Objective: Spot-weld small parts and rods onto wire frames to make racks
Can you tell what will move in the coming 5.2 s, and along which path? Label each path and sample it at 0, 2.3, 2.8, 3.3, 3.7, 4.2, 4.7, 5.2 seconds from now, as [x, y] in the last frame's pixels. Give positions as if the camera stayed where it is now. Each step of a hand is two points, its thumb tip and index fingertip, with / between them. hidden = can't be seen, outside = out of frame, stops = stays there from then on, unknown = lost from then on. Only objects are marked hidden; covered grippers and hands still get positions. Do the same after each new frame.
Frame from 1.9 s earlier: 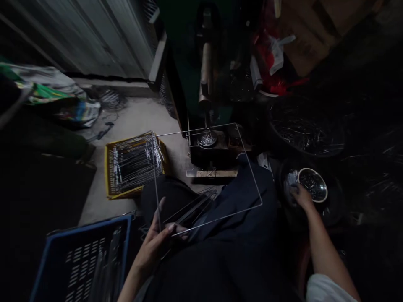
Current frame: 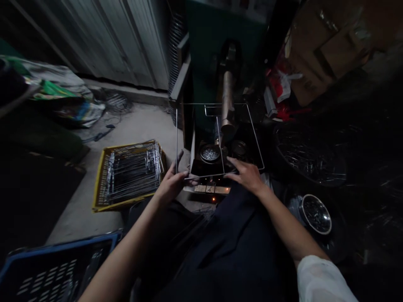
rectangular wire frame: [217, 140] hidden hidden [219, 187] [213, 180] [201, 174] [200, 172] [199, 168]
small metal pin: hidden hidden hidden [291, 197] [256, 184] [217, 164] [217, 159] [218, 155]
right hand: [227, 176]/[226, 158] [306, 210]/[306, 207] [318, 210]/[317, 209] [290, 199]/[286, 193] [255, 183]/[254, 185] [219, 162]/[221, 164] [216, 159]/[219, 161] [218, 154]/[221, 156]

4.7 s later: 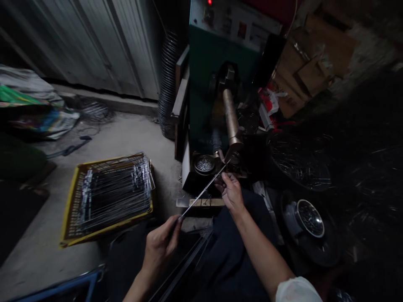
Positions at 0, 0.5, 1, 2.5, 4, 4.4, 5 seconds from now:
rectangular wire frame: [207, 188] [206, 184] [205, 182] [214, 176] hidden hidden [227, 189]
small metal pin: [222, 173] [223, 169] [227, 166] hidden hidden hidden hidden
left hand: [182, 222]/[184, 219] [184, 212]/[187, 211] [181, 207]/[184, 206] [192, 197]/[193, 196] unknown
right hand: [223, 174]/[224, 175] [224, 168]/[225, 169] [230, 164]/[229, 166] [239, 151]/[238, 154] [314, 221]/[314, 219] [306, 211]/[305, 209] [283, 231]/[280, 228]

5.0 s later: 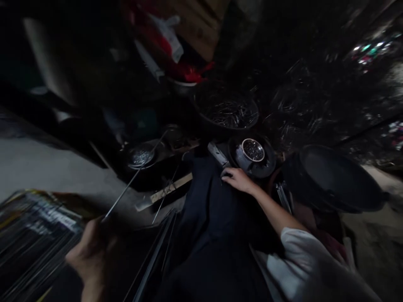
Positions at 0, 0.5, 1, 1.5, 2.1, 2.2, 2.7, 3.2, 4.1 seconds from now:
rectangular wire frame: [142, 179] [144, 179] [143, 160] [136, 151] [134, 150] [133, 146] [129, 145] [121, 152] [119, 155]
small metal pin: [223, 174] [208, 183] [134, 177] [129, 174] [128, 166] [127, 165] [125, 159] [120, 155] [118, 155]
left hand: [111, 215]/[108, 222] [119, 218]/[124, 219] [125, 196]/[132, 197] [121, 188]/[128, 189] [121, 186]/[128, 188] [120, 185]/[128, 186] [118, 183]/[126, 183] [116, 180]/[126, 182] [113, 179]/[123, 181]
right hand: [222, 179]/[220, 179] [207, 183]/[205, 184] [129, 177]/[133, 179] [123, 173]/[128, 175] [123, 164]/[132, 168] [123, 164]/[134, 168] [123, 159]/[132, 164] [119, 156]/[129, 160] [118, 153]/[125, 157]

